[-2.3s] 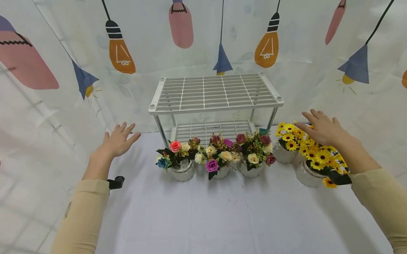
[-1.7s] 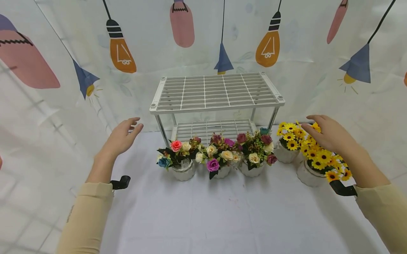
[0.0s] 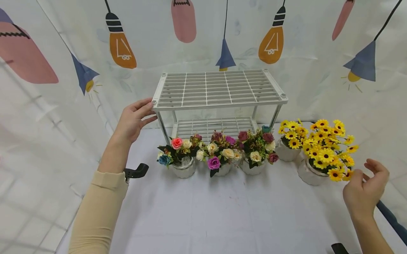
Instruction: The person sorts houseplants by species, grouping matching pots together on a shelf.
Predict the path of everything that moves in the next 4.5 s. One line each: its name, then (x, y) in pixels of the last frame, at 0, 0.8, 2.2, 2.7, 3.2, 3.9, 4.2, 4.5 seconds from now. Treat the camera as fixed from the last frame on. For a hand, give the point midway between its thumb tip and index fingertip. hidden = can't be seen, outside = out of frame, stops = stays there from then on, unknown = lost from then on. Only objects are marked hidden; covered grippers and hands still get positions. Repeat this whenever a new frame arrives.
white pot of yellow sunflowers: (321, 163) (321, 163) (325, 162) (330, 151) (316, 128) (273, 94) (249, 83) (224, 74)
right hand: (363, 165) (319, 175) (317, 169) (319, 158) (303, 136) (262, 108) (238, 97) (214, 86)

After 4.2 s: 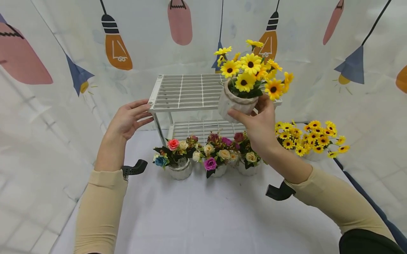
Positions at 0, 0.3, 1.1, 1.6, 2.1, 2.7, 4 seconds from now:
white pot of yellow sunflowers: (245, 85) (220, 76) (182, 68) (177, 65) stops
right hand: (234, 99) (211, 88) (174, 79) (170, 75) (168, 74) (182, 81) (277, 122)

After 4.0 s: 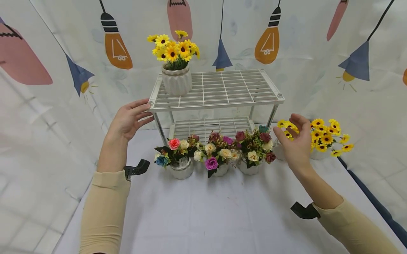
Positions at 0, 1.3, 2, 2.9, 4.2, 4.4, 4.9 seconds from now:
white pot of yellow sunflowers: (285, 139) (285, 139) (288, 141) (292, 144) (311, 115) (316, 105) (308, 82)
right hand: (279, 121) (292, 152) (284, 146) (287, 149) (307, 123) (309, 114) (302, 93)

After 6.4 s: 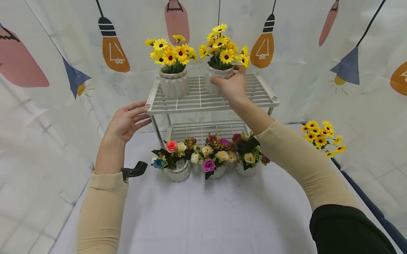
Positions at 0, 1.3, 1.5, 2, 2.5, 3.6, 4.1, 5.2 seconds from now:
white pot of yellow sunflowers: (221, 61) (211, 64) stops
right hand: (215, 70) (210, 75) (214, 75) (246, 78) (280, 93) (311, 155) (314, 157) (316, 151)

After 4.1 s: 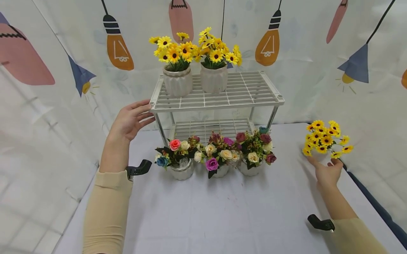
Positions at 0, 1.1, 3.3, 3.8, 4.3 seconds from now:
white pot of yellow sunflowers: (322, 141) (323, 142) hidden hidden (309, 64)

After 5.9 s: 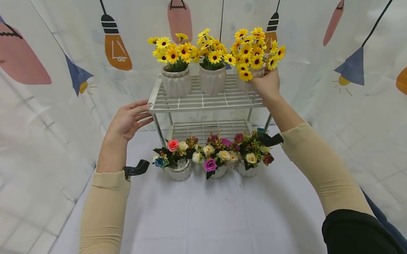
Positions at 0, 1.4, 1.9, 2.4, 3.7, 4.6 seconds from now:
white pot of burgundy, cream and teal roses: (251, 153) (251, 153) (251, 153) (251, 153) (253, 153) (250, 138)
right hand: (249, 64) (293, 115) (281, 148) (255, 161) (248, 162) (243, 147)

